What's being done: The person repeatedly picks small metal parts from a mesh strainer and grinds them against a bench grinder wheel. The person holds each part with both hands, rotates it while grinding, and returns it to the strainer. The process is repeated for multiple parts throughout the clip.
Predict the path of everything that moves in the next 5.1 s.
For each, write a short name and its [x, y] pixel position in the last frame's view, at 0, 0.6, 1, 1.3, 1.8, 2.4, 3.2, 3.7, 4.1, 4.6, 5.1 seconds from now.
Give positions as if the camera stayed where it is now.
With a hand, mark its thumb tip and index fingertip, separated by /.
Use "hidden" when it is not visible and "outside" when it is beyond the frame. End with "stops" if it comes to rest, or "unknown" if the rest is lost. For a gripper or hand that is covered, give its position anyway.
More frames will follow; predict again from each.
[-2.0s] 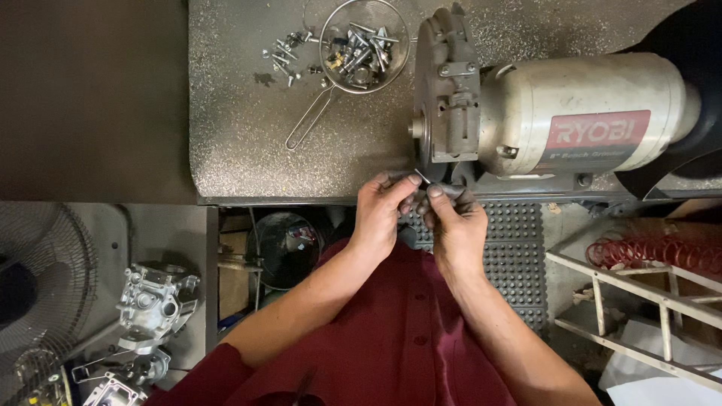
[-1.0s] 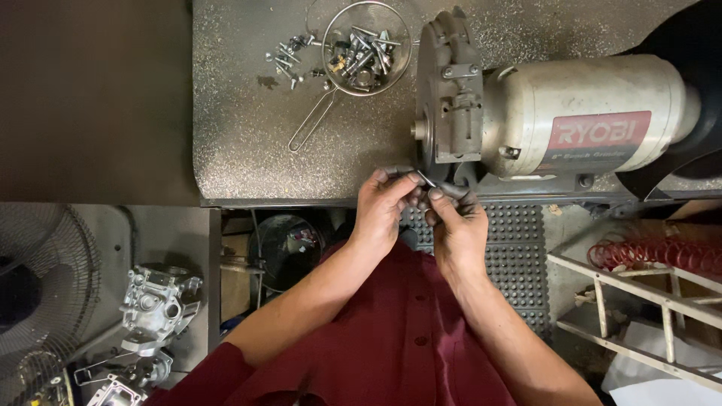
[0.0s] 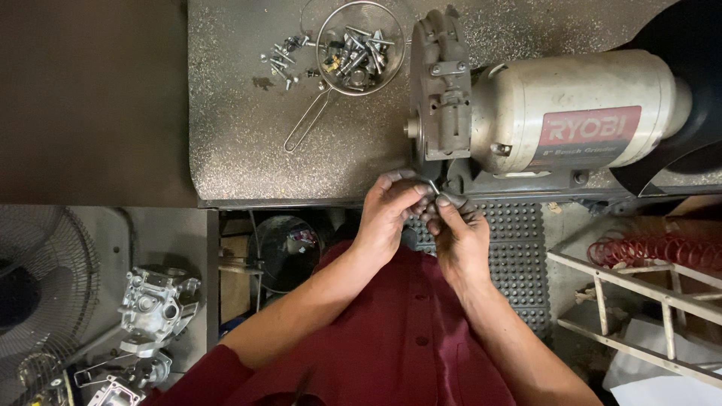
small silver bolt: [433, 187] [431, 188] [430, 187] [427, 186] [422, 191] [423, 196] [423, 185] [399, 187] [347, 149] hidden hidden
left hand: [429, 187]/[416, 174] [432, 195]/[430, 193] [431, 192]/[429, 192] [429, 191]/[427, 192] [419, 198]/[416, 189] [420, 204]/[418, 194] [429, 190]/[425, 191] [410, 196]/[404, 193] [357, 153]/[333, 142] [316, 57]/[312, 47] [287, 51]/[280, 36]
right hand: [437, 196]/[438, 198] [433, 202]/[433, 206] [431, 202]/[430, 205] [428, 203]/[429, 205] [428, 204]/[430, 201] [431, 202]/[430, 203] [435, 196]/[431, 202] [411, 197]/[404, 215] [356, 181]/[352, 202] [335, 152]/[328, 165] [326, 129]/[322, 146]

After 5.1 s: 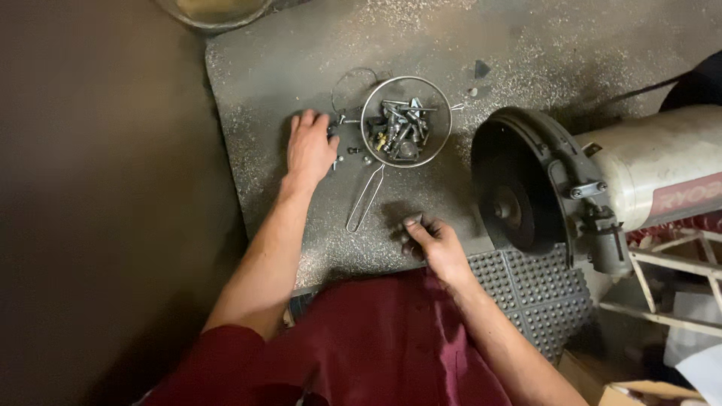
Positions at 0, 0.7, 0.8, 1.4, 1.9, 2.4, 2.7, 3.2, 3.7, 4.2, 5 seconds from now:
short dark round metal fitting: hidden [360, 137] [387, 171] [464, 257] [519, 270] [524, 262] [524, 262] [533, 261] [530, 267] [525, 264] [527, 261]
left hand: [337, 140]/[327, 127] [357, 138]/[356, 140] [381, 166]/[388, 158] [460, 267]/[465, 246] [517, 279]/[510, 262] [521, 270]/[511, 257] [520, 267]/[509, 259] [530, 265]/[516, 260] [535, 276]/[520, 262] [527, 273]/[518, 263] [525, 267]/[517, 260]
right hand: [405, 218]/[401, 234] [408, 210]/[407, 219] [411, 211]/[409, 219] [473, 267]/[469, 263] [529, 274]/[525, 278] [535, 269]/[531, 275] [540, 268]/[534, 278] [543, 264]/[537, 275] [546, 270]/[539, 280] [538, 272]/[534, 269] [540, 263]/[539, 269]

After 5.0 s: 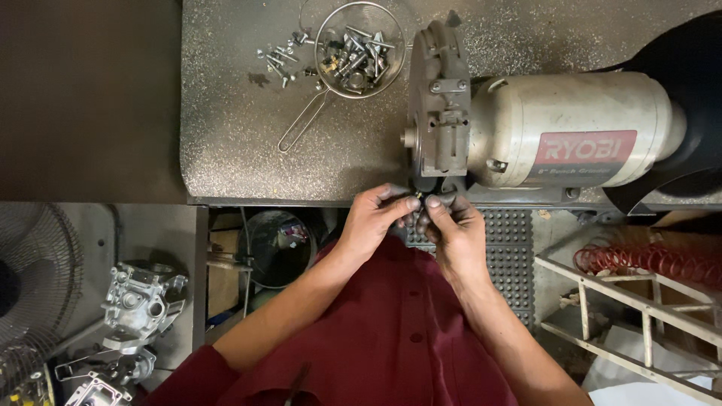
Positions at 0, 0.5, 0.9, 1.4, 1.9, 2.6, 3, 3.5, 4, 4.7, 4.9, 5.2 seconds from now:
right hand: [429, 197]/[428, 205] [431, 195]/[429, 207] [432, 194]/[430, 207] [429, 197]/[428, 209] [431, 195]/[429, 210] [433, 189]/[428, 206] [430, 194]/[427, 210] [432, 197]/[428, 208] [432, 193]/[426, 204] [432, 201]/[424, 222] [433, 207]/[432, 213] [428, 206]/[431, 204]

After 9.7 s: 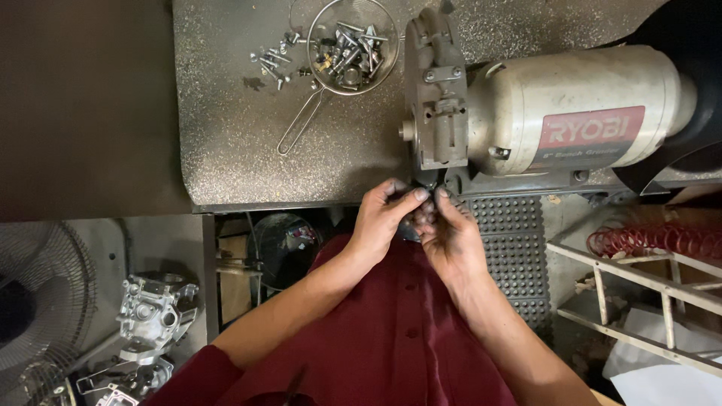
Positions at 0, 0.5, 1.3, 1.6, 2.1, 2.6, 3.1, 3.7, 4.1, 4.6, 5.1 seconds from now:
short dark round metal fitting: [432, 189] [432, 190] [434, 190] [430, 205] [400, 209] [309, 165] [283, 138] hidden hidden hidden hidden
long silver bolt: [279, 55] [279, 55] [279, 55] [279, 55] [279, 55] [279, 55] [279, 55] [277, 62] [276, 70] [275, 78] [327, 164]
left hand: [426, 192]/[419, 198] [432, 192]/[422, 199] [428, 194]/[419, 198] [426, 211]/[414, 198] [391, 216]/[393, 191] [297, 170]/[292, 146] [272, 141]/[268, 128] [304, 63]/[299, 54] [275, 65]/[271, 57] [237, 54]/[240, 55] [298, 155]/[305, 150]
right hand: [439, 193]/[437, 202] [439, 191]/[436, 201] [442, 196]/[440, 204] [443, 210]/[433, 204] [409, 212]/[383, 200] [324, 179]/[318, 166] [295, 151]/[292, 145] [284, 146]/[284, 154] [279, 148]/[284, 150] [273, 146]/[276, 147] [312, 154]/[311, 155]

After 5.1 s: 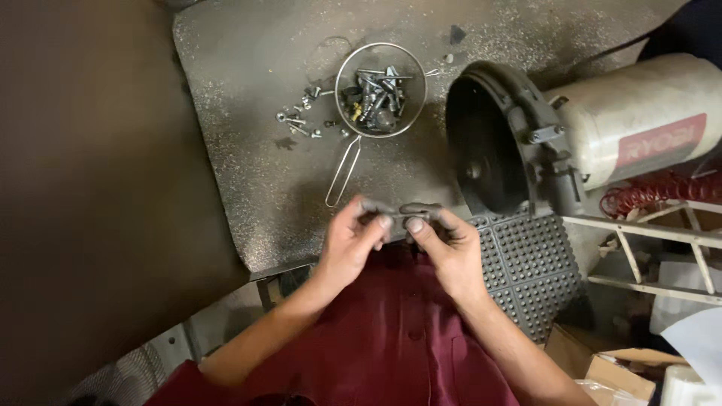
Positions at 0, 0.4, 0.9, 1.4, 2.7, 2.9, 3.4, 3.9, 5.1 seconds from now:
long silver bolt: [402, 214] [448, 235] [492, 230] [498, 223] [494, 218] stops
left hand: [388, 219]/[390, 211] [451, 241]/[448, 223] [502, 237]/[496, 233] [507, 227]/[500, 233] [507, 226]/[501, 232] [508, 225]/[500, 232] [509, 228]/[501, 235] [506, 224]/[499, 232] [513, 224]/[509, 229]
right hand: [409, 218]/[405, 218] [464, 242]/[460, 239] [504, 247]/[513, 252] [517, 239]/[526, 254] [523, 234]/[515, 264] [521, 230]/[513, 259] [525, 233]/[520, 259] [516, 237]/[522, 242] [536, 225]/[527, 252]

